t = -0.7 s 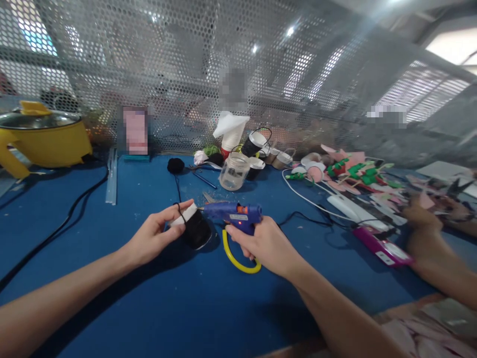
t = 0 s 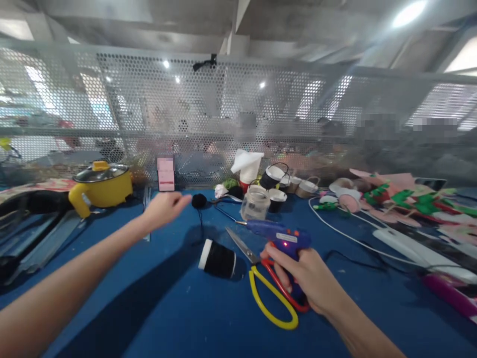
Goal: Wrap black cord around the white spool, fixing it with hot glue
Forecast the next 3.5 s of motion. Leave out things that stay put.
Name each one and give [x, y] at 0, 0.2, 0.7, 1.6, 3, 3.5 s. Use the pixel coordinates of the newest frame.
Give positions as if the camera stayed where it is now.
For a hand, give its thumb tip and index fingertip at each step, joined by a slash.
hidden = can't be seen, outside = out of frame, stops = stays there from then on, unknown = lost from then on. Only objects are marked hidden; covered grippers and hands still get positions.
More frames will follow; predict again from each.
white spool wrapped in black cord: [218, 260] [218, 260] [218, 260] [223, 249] [234, 286] [229, 284]
blue hot glue gun: [283, 240] [281, 236] [277, 232] [279, 190] [274, 200] [274, 200]
black cord: [201, 226] [201, 226] [201, 226] [201, 226] [232, 228] [225, 233]
left hand: [189, 199]/[181, 210] [165, 175]/[166, 162] [170, 178]/[168, 162] [227, 256]/[224, 254] [229, 308]/[233, 309] [229, 280]/[223, 293]
right hand: [265, 242]/[269, 272] [265, 238]/[271, 271] [263, 238]/[274, 274] [269, 189]/[268, 197] [236, 244]/[233, 247] [231, 259]/[229, 258]

